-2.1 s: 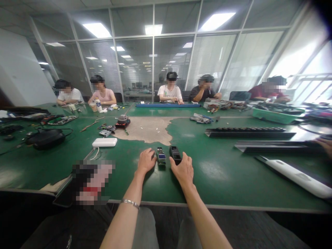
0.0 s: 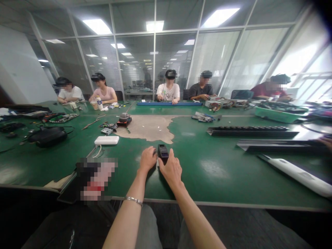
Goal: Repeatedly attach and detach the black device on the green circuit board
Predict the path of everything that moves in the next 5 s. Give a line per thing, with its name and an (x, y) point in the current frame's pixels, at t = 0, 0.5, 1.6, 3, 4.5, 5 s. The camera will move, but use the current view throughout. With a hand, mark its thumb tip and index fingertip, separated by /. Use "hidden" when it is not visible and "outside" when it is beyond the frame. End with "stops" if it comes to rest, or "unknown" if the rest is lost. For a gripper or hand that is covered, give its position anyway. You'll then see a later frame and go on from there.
right hand: (161, 158)/(172, 149) (161, 159)/(169, 153) (162, 159)/(166, 157) (161, 158)/(167, 153) (162, 158)/(166, 157) (163, 153)/(168, 150)

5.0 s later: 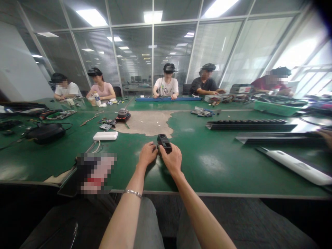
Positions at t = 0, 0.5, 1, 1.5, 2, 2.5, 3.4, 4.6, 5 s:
black plastic device casing: (164, 143) (178, 145) (178, 147) (179, 146) (178, 147) (174, 140) (163, 148) (179, 143) (178, 145)
left hand: (157, 150)/(157, 147) (158, 149)/(157, 147) (158, 149)/(158, 147) (158, 149)/(158, 147) (157, 149)/(158, 146) (156, 149)/(157, 145) (153, 147)/(155, 141) stops
right hand: (163, 146)/(168, 144) (178, 146)/(183, 144) (176, 150)/(187, 144) (178, 151)/(186, 145) (178, 151)/(186, 145) (174, 143)/(182, 137) (161, 153)/(171, 144) (177, 146)/(183, 142) (176, 149)/(183, 144)

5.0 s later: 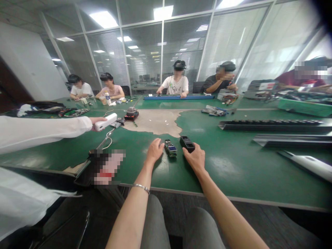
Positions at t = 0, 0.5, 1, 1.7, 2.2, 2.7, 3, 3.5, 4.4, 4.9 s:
black plastic device casing: (187, 144) (187, 145) (176, 139) (170, 146) (171, 147) (171, 147) (171, 147) (183, 136) (186, 145) (186, 145)
right hand: (185, 148)/(192, 144) (186, 148)/(193, 143) (176, 141)/(181, 136) (169, 149)/(174, 143) (169, 153)/(178, 143) (168, 151)/(177, 144) (169, 149)/(174, 145) (183, 137)/(189, 133) (185, 149)/(193, 143) (185, 150)/(195, 143)

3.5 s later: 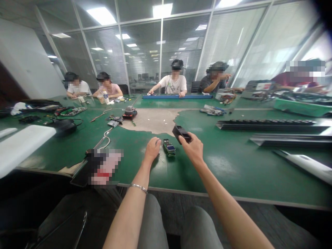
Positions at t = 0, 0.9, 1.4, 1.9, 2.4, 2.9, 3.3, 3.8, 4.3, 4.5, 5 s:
black plastic device casing: (182, 135) (185, 145) (184, 145) (184, 146) (176, 138) (170, 143) (169, 146) (169, 147) (169, 146) (169, 147) (174, 138)
right hand: (181, 137)/(187, 133) (183, 149)/(191, 142) (183, 149)/(193, 142) (183, 149)/(192, 142) (177, 141)/(186, 134) (169, 144)/(179, 136) (168, 150)/(178, 140) (166, 151)/(177, 140) (167, 151)/(177, 141) (168, 151)/(175, 143) (174, 142)/(181, 134)

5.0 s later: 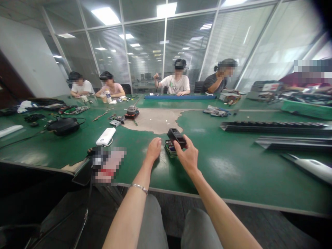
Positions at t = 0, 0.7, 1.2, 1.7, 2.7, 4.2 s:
black plastic device casing: (177, 138) (187, 148) (187, 148) (186, 147) (184, 141) (170, 145)
right hand: (177, 143)/(184, 135) (187, 150)/(194, 143) (185, 152)/(194, 143) (185, 152)/(194, 144) (185, 143)/(195, 136) (170, 148)/(178, 140)

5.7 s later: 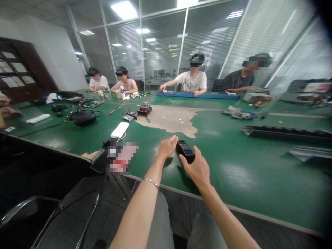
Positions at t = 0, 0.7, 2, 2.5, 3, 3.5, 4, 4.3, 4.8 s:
black plastic device casing: (186, 151) (185, 151) (198, 149) (198, 149) (202, 149) (189, 144) (183, 147) stops
right hand: (183, 155)/(196, 146) (184, 155)/(193, 148) (189, 161)/(209, 145) (196, 154)/(202, 145) (200, 153)/(209, 145) (188, 148)/(193, 141) (182, 153)/(188, 143) (180, 157)/(190, 143) (179, 156)/(189, 143)

